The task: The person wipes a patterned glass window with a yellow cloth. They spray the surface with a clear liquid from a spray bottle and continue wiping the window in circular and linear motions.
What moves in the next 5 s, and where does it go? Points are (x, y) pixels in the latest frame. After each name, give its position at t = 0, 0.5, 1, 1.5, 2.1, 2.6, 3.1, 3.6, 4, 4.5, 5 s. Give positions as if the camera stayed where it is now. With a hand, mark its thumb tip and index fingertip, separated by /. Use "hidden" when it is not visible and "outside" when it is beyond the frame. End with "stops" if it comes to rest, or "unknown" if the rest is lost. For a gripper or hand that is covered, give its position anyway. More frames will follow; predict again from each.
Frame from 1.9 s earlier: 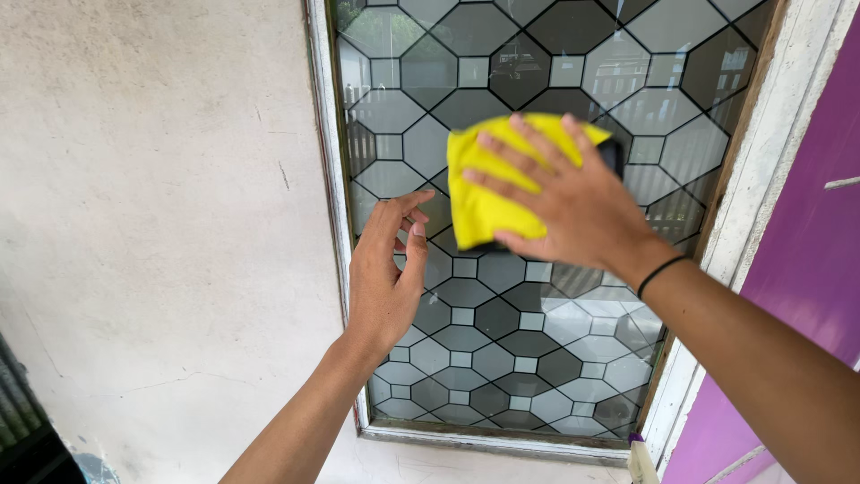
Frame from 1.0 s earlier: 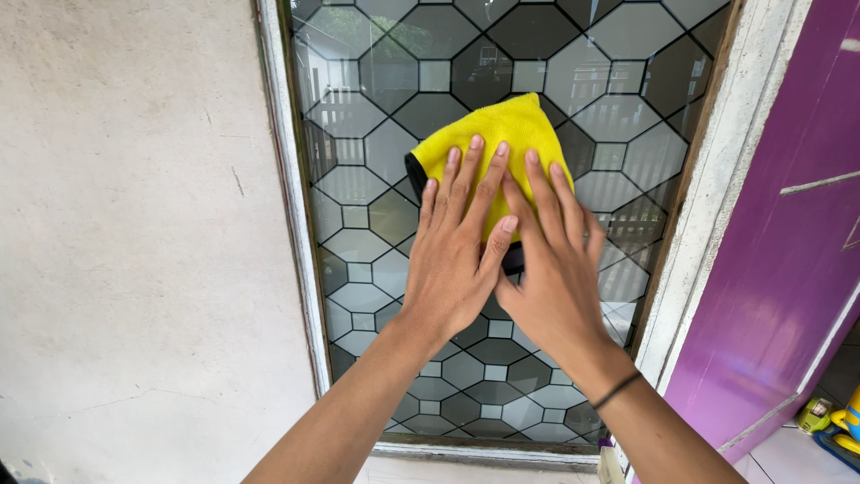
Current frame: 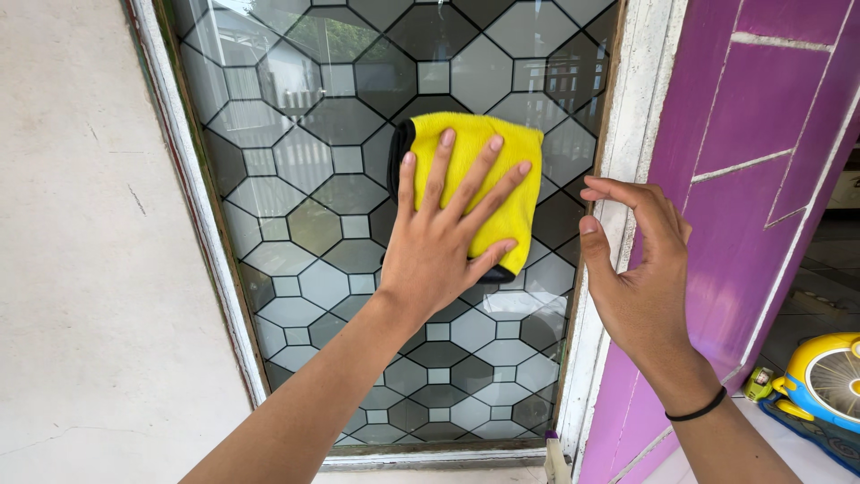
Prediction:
yellow cloth with black trim: (468, 195) (493, 93) (518, 144) (519, 227) (500, 312) (501, 266) (454, 297) (377, 279) (339, 194) (343, 265) (350, 326)
left hand: (514, 242)/(524, 167) (544, 131)/(549, 38) (566, 194)/(580, 114) (560, 278)/(574, 211) (506, 353)/(513, 298) (385, 368)/(385, 330) (321, 367)/(319, 327) (282, 379)/(277, 340) (268, 390)/(263, 350) (261, 390)/(259, 354) (265, 396)/(262, 360)
right hand: (580, 219)/(588, 186) (611, 224)/(612, 198) (611, 236)/(611, 213) (576, 281)/(576, 252) (504, 351)/(517, 296) (447, 301)/(466, 241) (405, 337)/(405, 285) (335, 325)/(318, 277) (296, 228)/(284, 173) (306, 319)/(278, 265) (315, 378)/(292, 333)

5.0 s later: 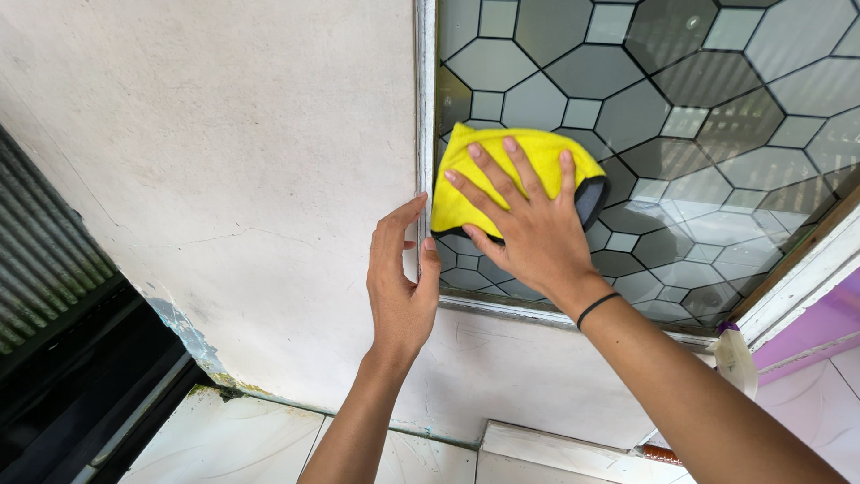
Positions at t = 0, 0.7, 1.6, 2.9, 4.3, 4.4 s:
yellow cloth with black trim: (516, 183) (527, 235) (549, 201) (592, 218) (712, 182) (703, 193)
left hand: (429, 237)/(426, 199) (432, 239)/(430, 202) (536, 267)/(523, 214) (629, 256)/(661, 201) (748, 231)/(813, 177) (746, 241)/(805, 190)
right hand: (463, 232)/(449, 177) (489, 275)/(465, 230) (494, 249)/(510, 180) (742, 281)/(770, 246) (773, 294)/(792, 262) (777, 294)/(794, 261)

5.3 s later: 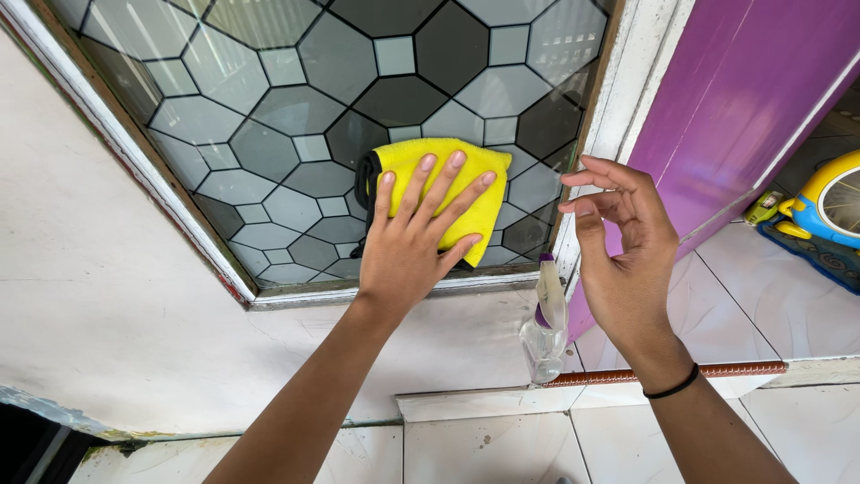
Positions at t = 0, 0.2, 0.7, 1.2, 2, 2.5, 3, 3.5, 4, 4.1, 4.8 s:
yellow cloth with black trim: (433, 202) (443, 194) (504, 191) (403, 201) (319, 209) (299, 85) (313, 159) (364, 195) (448, 188) (446, 189) (370, 212)
left hand: (481, 240)/(489, 180) (497, 230)/(501, 170) (536, 236)/(540, 174) (448, 241)/(448, 180) (278, 246)/(269, 187) (228, 267)/(221, 215) (220, 259)/(217, 220) (248, 257)/(245, 215) (253, 258)/(255, 221) (246, 264)/(247, 224) (208, 268)/(206, 229)
right hand: (576, 201)/(584, 164) (573, 204)/(580, 166) (533, 191)/(538, 160) (464, 212)/(468, 173) (306, 268)/(291, 207) (247, 163)/(209, 66) (263, 221)/(232, 153) (322, 253)/(292, 196) (394, 244)/(384, 183) (392, 245)/(383, 184) (325, 263)/(300, 210)

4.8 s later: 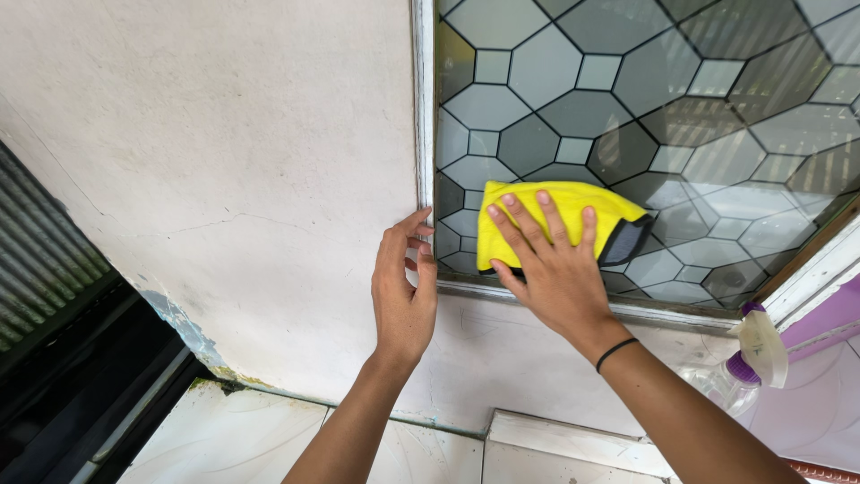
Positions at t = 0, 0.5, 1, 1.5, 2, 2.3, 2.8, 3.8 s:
yellow cloth with black trim: (562, 229) (543, 160) outside outside outside outside outside outside
left hand: (425, 245)/(430, 210) (437, 197)/(444, 151) (435, 48)/outside outside outside outside outside outside
right hand: (496, 266)/(495, 211) (472, 214)/(463, 144) (471, 68)/outside outside outside outside outside outside

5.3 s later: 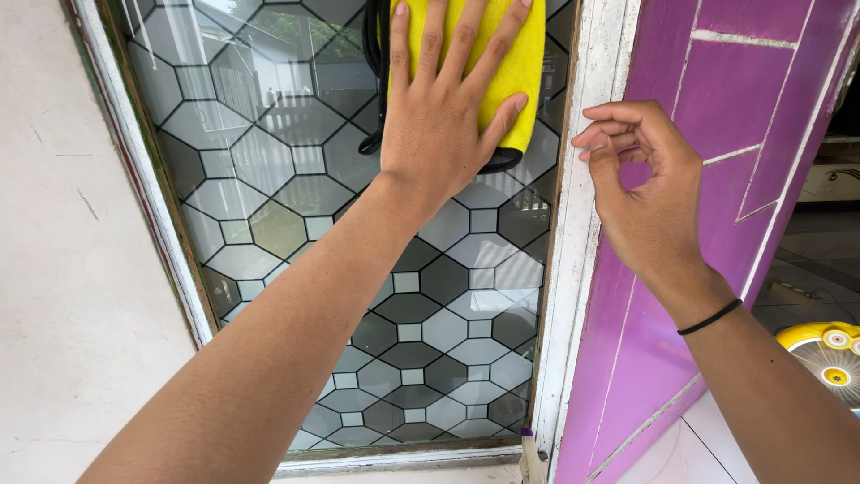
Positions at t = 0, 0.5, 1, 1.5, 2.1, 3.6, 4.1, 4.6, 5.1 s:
yellow cloth with black trim: (457, 70) (488, 119) (488, 193) (425, 177) (408, 183) (319, 148) (257, 61) (243, 89) (281, 202)
left hand: (520, 95)/(520, 0) (545, 156)/(554, 75) (533, 232)/(548, 158) (463, 226)/(479, 150) (463, 225)/(463, 148) (150, 150)/(172, 125) (93, 154)/(123, 130) (91, 191)/(118, 172) (166, 305)/(187, 282)
right hand: (599, 140)/(587, 118) (586, 153)/(576, 134) (566, 165)/(560, 147) (536, 171)/(530, 156) (487, 194)/(482, 174) (263, 208)/(243, 122) (202, 131)/(162, 17) (183, 144)/(139, 44) (238, 268)/(200, 194)

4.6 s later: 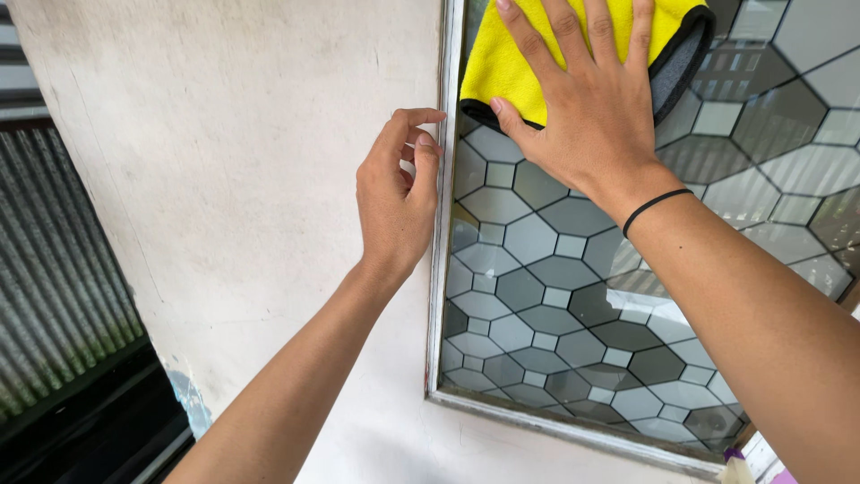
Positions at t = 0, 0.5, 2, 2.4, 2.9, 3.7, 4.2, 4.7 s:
yellow cloth with black trim: (583, 56) (554, 177) (541, 358) (579, 263) (570, 309) (596, 271) (606, 334) (612, 345)
left hand: (426, 137)/(444, 124) (439, 251)/(455, 235) (453, 364)/(464, 346) (468, 365)/(480, 346) (518, 377)/(514, 339) (649, 319)/(646, 256) (648, 381)/(661, 326) (652, 387)/(676, 336)
right hand: (494, 106)/(508, 5) (488, 232)/(481, 156) (509, 404)/(481, 348) (520, 306)/(511, 244) (517, 344)/(527, 280) (715, 340)/(724, 309) (790, 367)/(792, 348) (833, 395)/(829, 382)

